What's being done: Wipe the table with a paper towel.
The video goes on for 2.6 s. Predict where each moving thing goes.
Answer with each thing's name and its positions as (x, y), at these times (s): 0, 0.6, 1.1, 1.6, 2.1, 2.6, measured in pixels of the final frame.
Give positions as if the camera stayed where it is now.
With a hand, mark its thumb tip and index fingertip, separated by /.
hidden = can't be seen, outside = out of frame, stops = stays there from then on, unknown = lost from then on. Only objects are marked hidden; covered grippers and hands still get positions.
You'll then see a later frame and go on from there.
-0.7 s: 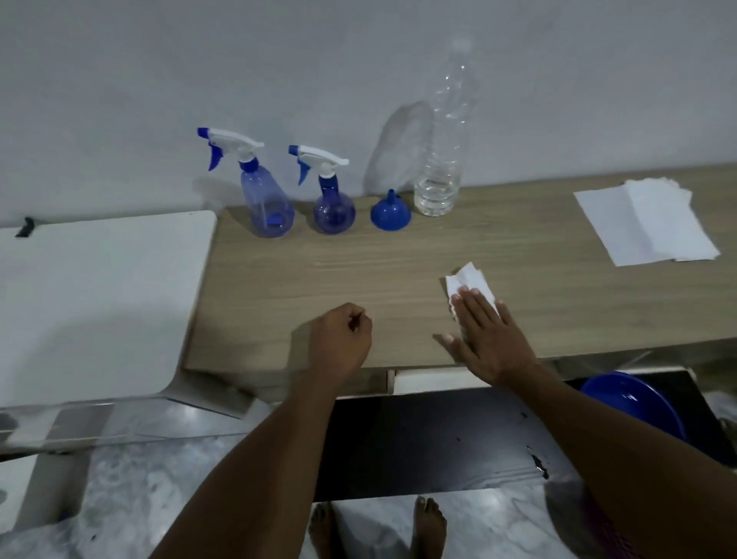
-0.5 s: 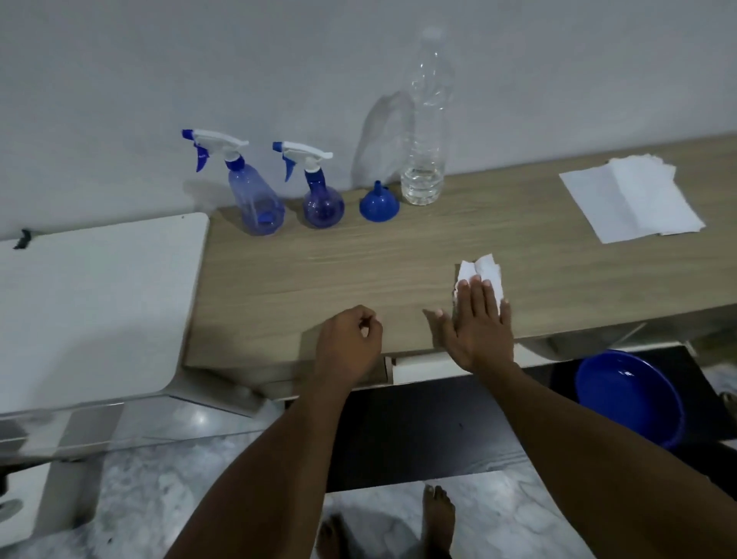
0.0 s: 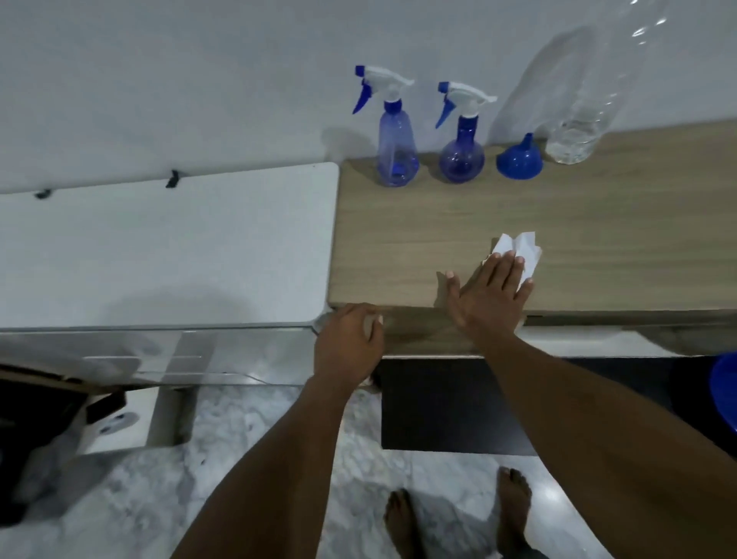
folded white paper towel: (517, 256) (389, 276) (634, 316) outside outside outside
left hand: (377, 319)/(376, 313) (339, 350)/(340, 346) (541, 374)/(537, 366) outside outside outside
right hand: (452, 274)/(500, 261) (397, 322)/(387, 291) (657, 327)/(635, 307) outside outside outside

